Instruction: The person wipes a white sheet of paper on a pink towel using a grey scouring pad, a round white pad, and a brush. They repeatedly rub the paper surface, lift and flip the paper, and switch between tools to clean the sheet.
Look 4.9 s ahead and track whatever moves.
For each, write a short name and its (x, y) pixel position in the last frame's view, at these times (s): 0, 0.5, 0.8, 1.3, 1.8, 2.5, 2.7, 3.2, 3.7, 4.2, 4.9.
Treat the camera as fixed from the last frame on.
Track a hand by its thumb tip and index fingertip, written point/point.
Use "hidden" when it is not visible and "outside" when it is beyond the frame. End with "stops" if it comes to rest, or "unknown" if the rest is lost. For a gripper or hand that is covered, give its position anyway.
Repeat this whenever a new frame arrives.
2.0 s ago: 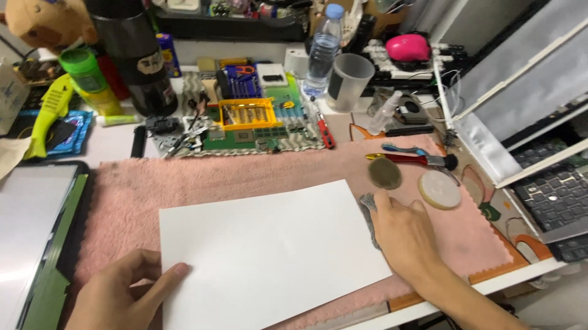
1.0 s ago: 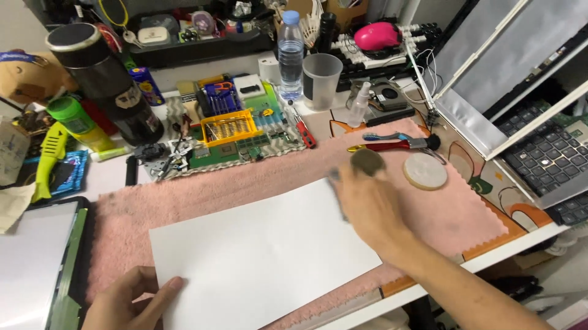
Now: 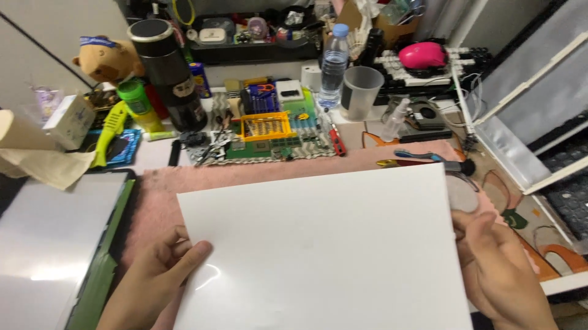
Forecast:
white sheet of paper: (322, 257) (316, 256) (316, 258) (290, 256) (296, 255) (294, 249) (288, 249) (284, 249) (282, 249) (276, 230) (296, 243)
grey scouring pad: (415, 202) (432, 220) stops
left hand: (205, 245)/(214, 238) (197, 245)/(208, 243) (191, 249)/(206, 248) (204, 251)/(214, 254) (207, 255)/(213, 256) (204, 255)/(211, 259) (202, 256)/(209, 260) (197, 256)/(201, 263) (187, 253)/(191, 265) (166, 247)/(178, 246) (180, 250)/(199, 243)
right hand: (473, 210)/(423, 217) (444, 244)/(427, 223) (441, 241)/(428, 220) (350, 242)/(355, 214) (267, 247)/(265, 210) outside/(203, 291) (313, 300)/(302, 249) (325, 218)/(341, 182) (328, 217)/(330, 186) (378, 209)/(375, 194) (412, 234)/(411, 212)

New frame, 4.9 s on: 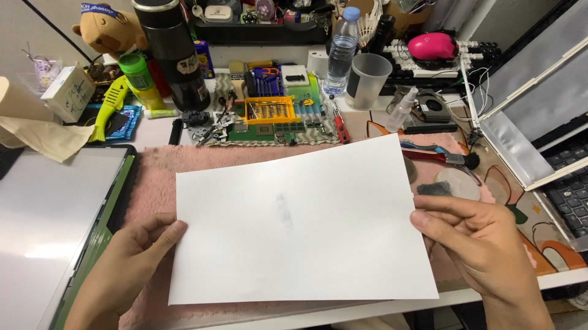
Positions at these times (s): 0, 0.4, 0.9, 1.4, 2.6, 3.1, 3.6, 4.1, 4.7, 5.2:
white sheet of paper: (299, 225) (298, 225) (309, 219) (323, 212) (314, 221) (298, 238) (303, 236) (313, 237) (303, 240) (297, 231)
left hand: (181, 226)/(199, 222) (180, 226)/(197, 221) (185, 223)/(203, 220) (193, 229)/(206, 221) (197, 252)/(205, 254) (191, 261)/(201, 265) (222, 235)/(205, 205) (231, 239)/(226, 232) (227, 230)/(220, 229) (217, 230)/(207, 233)
right hand: (415, 220)/(414, 200) (413, 220)/(413, 204) (421, 210)/(417, 192) (430, 199)/(428, 184) (408, 201)/(401, 200) (425, 194)/(406, 190) (297, 247)/(288, 207) (239, 245)/(255, 196) (344, 217)/(359, 186) (581, 293)/(579, 292)

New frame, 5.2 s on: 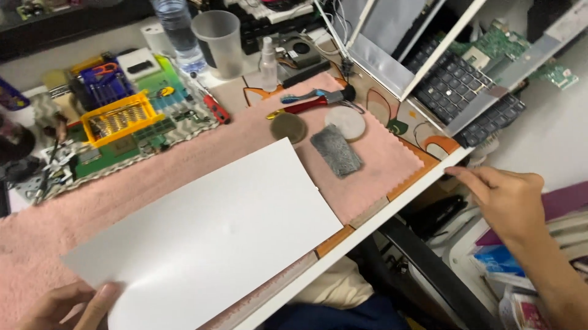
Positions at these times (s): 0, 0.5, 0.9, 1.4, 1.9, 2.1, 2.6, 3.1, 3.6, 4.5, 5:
small clear spray bottle: (268, 64) (268, 64) (265, 37) (159, 226) (176, 204) (182, 195) (198, 175) hidden hidden (267, 65) (255, 80)
right hand: (458, 173)/(457, 172) (315, 101)/(323, 62) (255, 47)/(258, 16) (129, 240)/(110, 235) (180, 293)/(132, 293) (182, 304)/(145, 306) (169, 191)/(145, 185) (275, 228)/(248, 224) (315, 207)/(292, 198) (249, 51)/(248, 36) (295, 63)/(281, 57)

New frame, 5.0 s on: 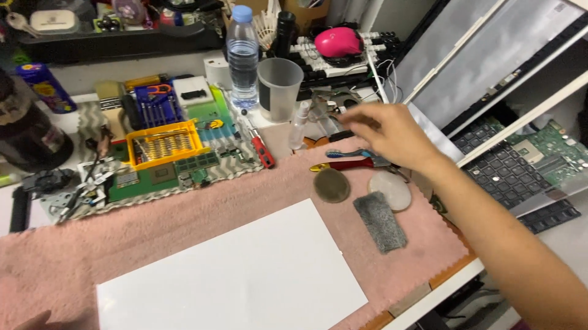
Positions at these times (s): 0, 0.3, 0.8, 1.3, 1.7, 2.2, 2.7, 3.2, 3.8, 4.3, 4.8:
red and gold brush: (355, 164) (352, 165) (301, 161) (101, 275) outside outside (135, 243) (167, 304) outside outside (219, 286)
left hand: (46, 120)/(38, 125) (70, 175)/(57, 189) outside outside outside outside outside outside outside outside outside
right hand: (350, 129)/(337, 120) (366, 169)/(351, 151) (270, 188)/(272, 185) (79, 324)/(76, 315) outside outside (122, 287)/(114, 284) outside outside outside (193, 320)/(198, 322)

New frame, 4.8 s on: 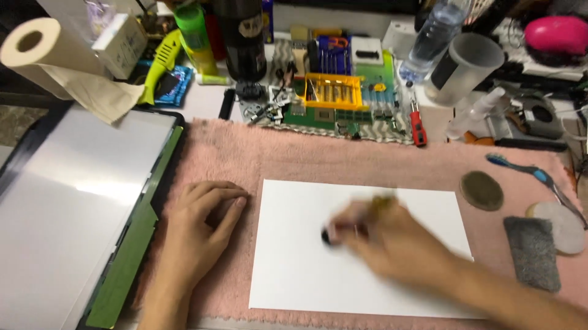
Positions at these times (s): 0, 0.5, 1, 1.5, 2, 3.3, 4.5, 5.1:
red and gold brush: (358, 216) (365, 155) (379, 209) (408, 300) (443, 301) outside (504, 172) (338, 173)
left hand: (242, 202)/(247, 197) (243, 202)/(249, 198) (243, 203)/(249, 199) (252, 208)/(253, 201) (260, 219)/(253, 202) (253, 219)/(246, 197) (262, 218)/(255, 202) (268, 225)/(255, 192)
right hand: (336, 229)/(332, 235) (341, 179)/(341, 182) (363, 218)/(356, 220) (381, 312)/(376, 309) (414, 306)/(400, 299) (477, 323)/(454, 319) (456, 193)/(456, 190) (310, 196)/(308, 194)

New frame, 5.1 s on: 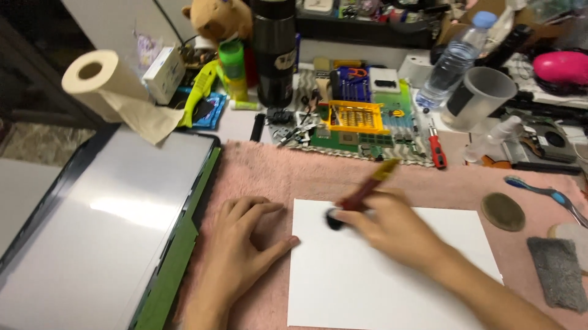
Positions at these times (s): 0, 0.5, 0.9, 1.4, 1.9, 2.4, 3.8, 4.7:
red and gold brush: (362, 192) (517, 216) (301, 205) (553, 231) (314, 235) (520, 248) (381, 277) (451, 298)
left hand: (297, 241)/(284, 209) (296, 240)/(288, 217) (296, 253)/(285, 215) (276, 225)/(277, 210) (247, 204)/(258, 202) (261, 214)/(259, 208) (276, 218)/(273, 212) (281, 223)/(275, 217)
right hand: (336, 214)/(332, 212) (480, 232)/(471, 228) (292, 227)/(291, 227) (510, 245)/(500, 236) (303, 253)/(299, 250) (475, 263)/(472, 253) (362, 296)/(354, 302) (419, 313)/(410, 310)

